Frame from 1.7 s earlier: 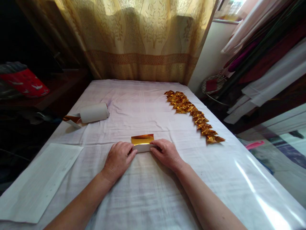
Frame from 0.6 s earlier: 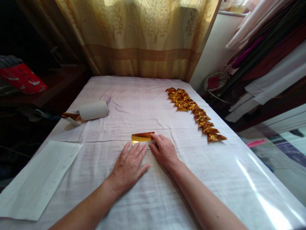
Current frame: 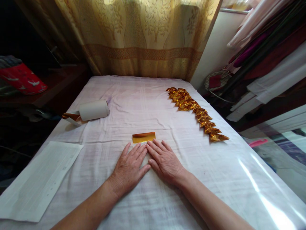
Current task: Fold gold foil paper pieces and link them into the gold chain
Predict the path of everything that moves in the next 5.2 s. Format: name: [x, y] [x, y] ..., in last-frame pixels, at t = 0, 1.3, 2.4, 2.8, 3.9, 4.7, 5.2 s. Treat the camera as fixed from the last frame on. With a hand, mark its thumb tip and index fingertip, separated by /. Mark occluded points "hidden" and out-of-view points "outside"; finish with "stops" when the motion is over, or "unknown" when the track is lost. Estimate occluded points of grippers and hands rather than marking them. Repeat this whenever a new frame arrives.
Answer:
gold foil paper with white backing: [144, 141] [144, 142] [144, 142] [147, 153] [147, 147] [144, 150] [142, 145]
left hand: [150, 165]/[149, 149] [134, 164]/[138, 152] [136, 152]/[136, 151] [137, 148]/[135, 140] [144, 159]/[144, 146] [140, 154]/[140, 153] [136, 148]/[137, 144]
right hand: [149, 159]/[145, 146] [156, 162]/[153, 147] [156, 149]/[153, 144] [160, 146]/[157, 144] [158, 154]/[149, 145] [151, 155]/[147, 152] [152, 146]/[149, 148]

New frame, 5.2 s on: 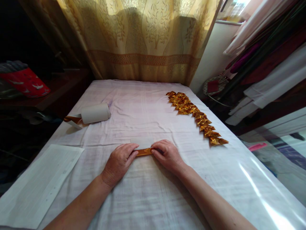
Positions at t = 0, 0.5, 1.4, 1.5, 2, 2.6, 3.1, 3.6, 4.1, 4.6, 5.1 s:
left hand: [137, 152]/[138, 147] [149, 167]/[154, 156] [150, 168]/[152, 155] [149, 168]/[152, 154] [148, 168]/[151, 154] [149, 168]/[151, 153] [148, 168]/[151, 152] [148, 168]/[151, 152] [148, 168]/[151, 152] [149, 166]/[151, 151] [151, 168]/[150, 151]
right hand: [153, 149]/[150, 151] [153, 148]/[152, 150] [152, 147]/[149, 146] [152, 147]/[149, 146] [153, 147]/[150, 144] [155, 145]/[152, 143] [155, 148]/[149, 145] [155, 147]/[152, 141] [155, 143]/[154, 145] [156, 144]/[153, 143] [153, 153]/[148, 147]

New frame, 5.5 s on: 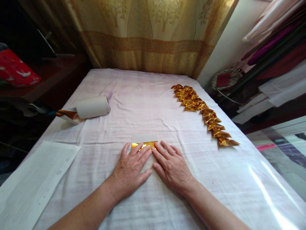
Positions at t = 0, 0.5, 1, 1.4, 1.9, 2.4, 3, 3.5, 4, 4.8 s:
left hand: [154, 169]/[153, 151] [152, 170]/[152, 152] [153, 169]/[153, 151] [150, 170]/[153, 151] [140, 171]/[145, 153] [131, 171]/[136, 153] [134, 171]/[137, 153] [133, 169]/[136, 154] [135, 159]/[140, 151] [139, 151]/[137, 151]
right hand: [154, 162]/[151, 149] [163, 161]/[157, 149] [151, 164]/[148, 146] [151, 165]/[148, 146] [151, 165]/[149, 146] [152, 163]/[151, 145] [136, 170]/[133, 149] [153, 165]/[149, 147] [153, 165]/[149, 147] [147, 151]/[143, 148]

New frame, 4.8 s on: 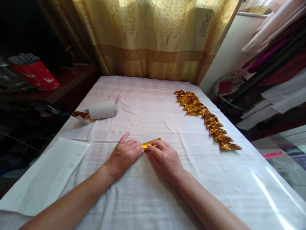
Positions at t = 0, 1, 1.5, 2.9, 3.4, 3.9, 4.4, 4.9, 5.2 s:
left hand: [143, 150]/[142, 150] [140, 151]/[141, 152] [141, 149]/[140, 150] [141, 149]/[138, 149] [141, 148]/[138, 149] [140, 148]/[139, 148] [138, 155]/[143, 150] [134, 161]/[142, 153] [137, 161]/[142, 151]
right hand: [151, 151]/[147, 147] [146, 152]/[146, 153] [147, 149]/[148, 153] [144, 149]/[148, 151] [151, 149]/[151, 152] [147, 155]/[142, 152] [147, 157]/[141, 151] [149, 158]/[143, 154] [147, 158]/[141, 153]

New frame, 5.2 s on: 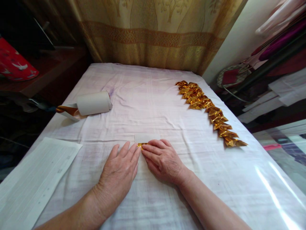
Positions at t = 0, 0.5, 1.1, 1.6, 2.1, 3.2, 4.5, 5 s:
gold foil paper with white backing: [142, 143] [142, 143] [142, 143] [144, 144] [149, 143] [150, 144] [148, 143] [147, 143]
left hand: [135, 161]/[141, 149] [136, 164]/[142, 150] [135, 163]/[141, 152] [136, 165]/[142, 152] [143, 157]/[144, 152] [145, 156]/[148, 149] [146, 163]/[154, 152] [148, 163]/[153, 152]
right hand: [147, 159]/[140, 153] [146, 153]/[140, 150] [144, 154]/[139, 146] [151, 151]/[146, 143] [160, 151]/[155, 144] [158, 149]/[155, 148] [156, 145]/[158, 147] [156, 144]/[157, 147]

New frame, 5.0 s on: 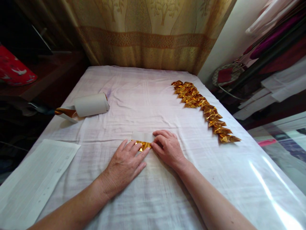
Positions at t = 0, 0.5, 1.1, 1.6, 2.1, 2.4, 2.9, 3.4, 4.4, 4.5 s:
left hand: [144, 161]/[149, 150] [146, 162]/[149, 149] [146, 162]/[148, 149] [146, 162]/[148, 149] [146, 163]/[148, 149] [146, 162]/[148, 150] [146, 163]/[148, 150] [137, 152]/[141, 148] [138, 151]/[138, 145] [138, 151]/[138, 146]
right hand: [152, 142]/[154, 145] [152, 142]/[153, 144] [152, 144]/[153, 143] [152, 142]/[152, 142] [149, 139]/[152, 140] [151, 142]/[152, 141] [154, 142]/[151, 142] [149, 150]/[146, 147] stops

